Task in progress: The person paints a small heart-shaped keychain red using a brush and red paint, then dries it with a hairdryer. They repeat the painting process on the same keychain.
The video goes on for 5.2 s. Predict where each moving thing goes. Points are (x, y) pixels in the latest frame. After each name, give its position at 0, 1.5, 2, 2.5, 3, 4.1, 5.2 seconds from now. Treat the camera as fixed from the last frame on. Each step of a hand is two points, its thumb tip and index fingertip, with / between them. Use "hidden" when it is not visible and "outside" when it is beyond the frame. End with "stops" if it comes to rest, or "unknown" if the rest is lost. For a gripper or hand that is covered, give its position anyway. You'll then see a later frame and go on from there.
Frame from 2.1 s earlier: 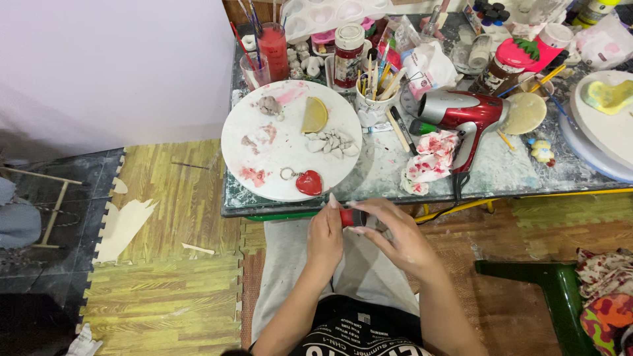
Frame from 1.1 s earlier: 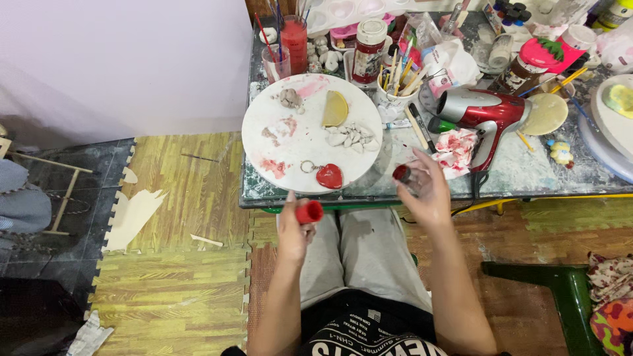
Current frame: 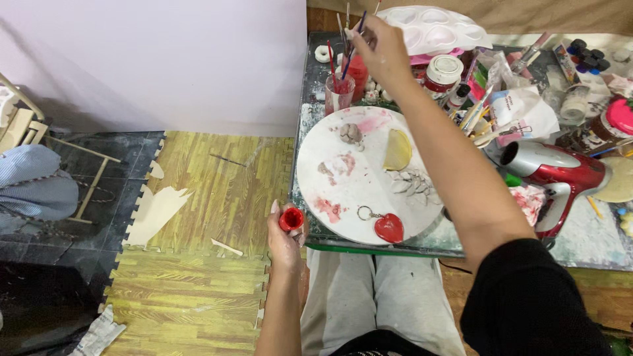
small red paint jar: (292, 219) (456, 250) (449, 236) (448, 235) (445, 235) (438, 263) (353, 258)
blue-handled paintbrush: (353, 47) (529, 231) (521, 243) (539, 239) (506, 258) (586, 295) (515, 285)
paint-stained crumpled tissue: (527, 202) (516, 218) (507, 215) (513, 214) (512, 214) (519, 223) (519, 223)
left hand: (273, 211)/(291, 205) (441, 235)/(469, 241) (434, 224)/(462, 231) (430, 225)/(463, 225) (426, 224)/(459, 231) (423, 238)/(460, 255) (325, 241)/(353, 253)
right hand: (350, 37)/(357, 38) (545, 229)/(550, 232) (538, 244)/(536, 241) (558, 238)/(557, 244) (518, 267)/(520, 274) outside/(621, 304) (574, 307)/(552, 297)

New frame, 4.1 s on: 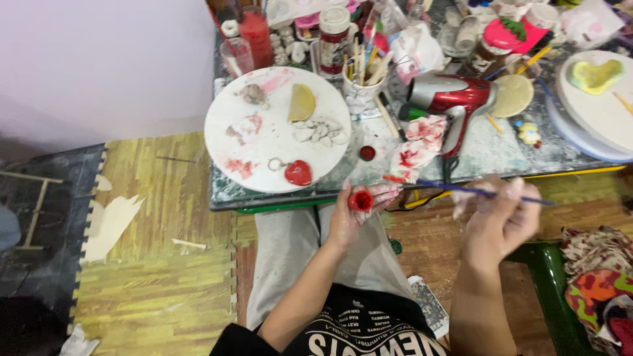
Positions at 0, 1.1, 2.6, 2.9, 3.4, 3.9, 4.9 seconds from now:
small red paint jar: (361, 201) (275, 209) (294, 214) (294, 214) (295, 215) (293, 214) (290, 214)
blue-handled paintbrush: (465, 191) (398, 191) (356, 181) (350, 175) (348, 184) (340, 181) (336, 188)
left hand: (345, 182)/(379, 189) (245, 197)/(276, 205) (268, 198)/(290, 200) (269, 199)/(289, 192) (272, 200)/(289, 195) (267, 202)/(285, 186) (265, 202)/(281, 185)
right hand: (514, 185)/(492, 191) (437, 194)/(427, 194) (358, 174)/(355, 177) (356, 174)/(354, 179) (353, 181)/(351, 183) (346, 180)/(344, 183) (345, 184)/(344, 186)

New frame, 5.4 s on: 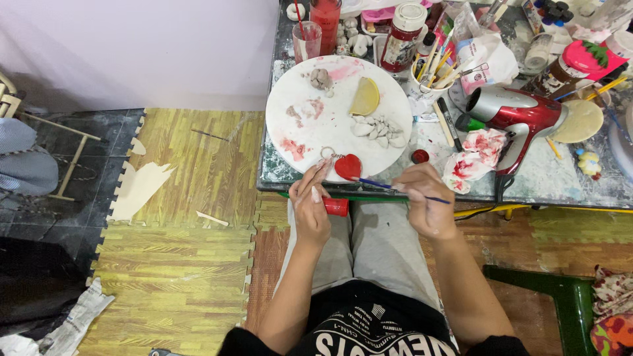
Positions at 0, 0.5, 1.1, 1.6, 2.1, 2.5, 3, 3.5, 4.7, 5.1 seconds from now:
blue-handled paintbrush: (401, 189) (409, 192) (416, 179) (421, 176) (415, 209) (414, 201) (408, 199) (408, 182) (410, 184) (413, 189)
right hand: (409, 186)/(403, 188) (415, 186)/(410, 189) (439, 169)/(432, 176) (451, 166)/(442, 172) (430, 208)/(429, 211) (429, 201)/(423, 204) (421, 194)/(415, 199) (423, 184)/(418, 187) (427, 181)/(420, 184) (432, 185)/(423, 188)

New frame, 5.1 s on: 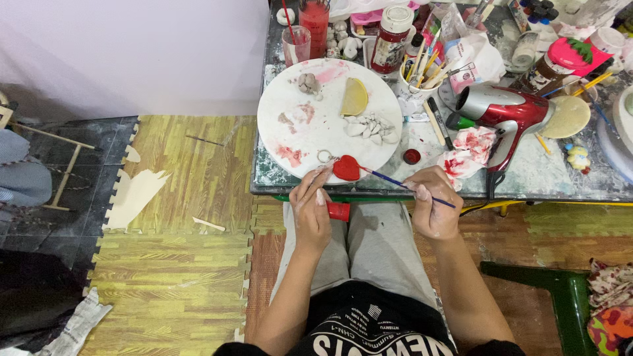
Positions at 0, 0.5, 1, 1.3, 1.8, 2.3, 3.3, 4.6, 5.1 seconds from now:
blue-handled paintbrush: (405, 187) (413, 193) (405, 166) (410, 159) (429, 178) (404, 219) (409, 167) (405, 163) (396, 181)
left hand: (319, 193)/(329, 173) (319, 192)/(328, 173) (320, 192)/(328, 172) (319, 192)/(328, 173) (311, 190)/(327, 180) (304, 187)/(329, 170) (311, 190)/(326, 169) stops
right hand: (424, 183)/(415, 186) (429, 186)/(422, 188) (425, 155)/(418, 164) (432, 148)/(422, 156) (476, 166)/(457, 174) (432, 219)/(423, 218) (432, 156)/(422, 165) (433, 147)/(427, 163) (403, 184)/(401, 189)

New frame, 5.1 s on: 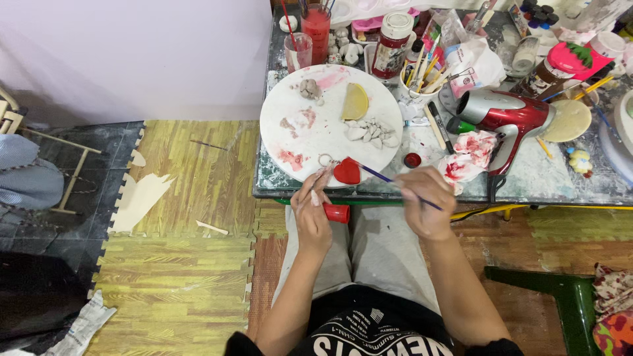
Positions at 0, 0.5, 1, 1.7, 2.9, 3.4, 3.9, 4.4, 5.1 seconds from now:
small red paint jar: (336, 213) (339, 210) (336, 212) (311, 204) (333, 151) (375, 183) (392, 200) (395, 205) (405, 202)
black paint jar cap: (412, 160) (412, 160) (412, 160) (412, 160) (412, 160) (409, 167) (413, 198) (420, 204) (427, 198)
blue-handled paintbrush: (396, 184) (412, 188) (421, 199) (457, 165) (294, 33) stops
left hand: (313, 194)/(328, 172) (316, 195)/(330, 172) (315, 195)/(328, 174) (283, 191)/(307, 186) (326, 145)/(336, 145) (372, 175)/(379, 190) (392, 196)/(386, 205) (399, 195)/(388, 218) (412, 186)/(397, 225)
right hand: (402, 187)/(400, 193) (423, 186)/(420, 195) (434, 189)/(425, 199) (507, 158)/(488, 169) (427, 142)/(441, 119) (406, 182)/(428, 145) (417, 215)/(422, 171) (424, 224)/(432, 191) (432, 216)/(437, 181)

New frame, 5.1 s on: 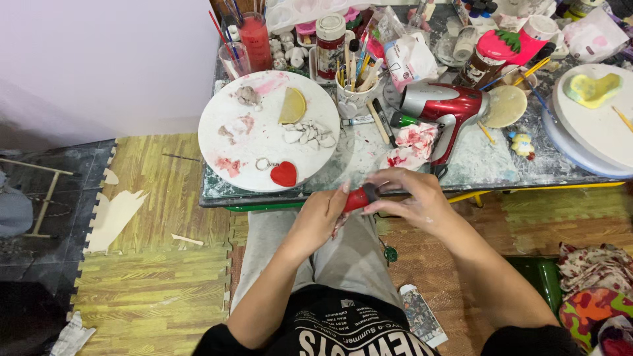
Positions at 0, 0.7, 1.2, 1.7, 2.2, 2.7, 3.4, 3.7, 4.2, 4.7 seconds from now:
small red paint jar: (356, 199) (365, 199) (368, 195) (371, 138) (374, 138) (374, 138) hidden hidden hidden hidden
black paint jar cap: (370, 193) (379, 194) (381, 158) (382, 130) (376, 131) (376, 131) hidden hidden hidden hidden
red and silver hair dryer: (447, 107) (447, 107) (447, 107) (447, 107) (450, 107) (460, 91) (319, 128) (313, 130) (322, 127) (314, 124)
left hand: (347, 183)/(341, 222) (360, 183)/(351, 221) (375, 200)/(362, 198) (337, 196)/(326, 173) (254, 197)/(254, 185) (271, 206)/(271, 195) (278, 204)/(278, 195) (277, 205)/(278, 195) (275, 205)/(279, 194) (254, 191)/(231, 178)
right hand: (370, 210)/(372, 176) (392, 191)/(379, 182) (385, 189)/(375, 192) (372, 129)/(390, 132) (435, 137)/(477, 127) (461, 123)/(462, 124) (357, 157)/(361, 119) (357, 159)/(350, 116) (365, 160)/(359, 115) (359, 154)/(350, 110)

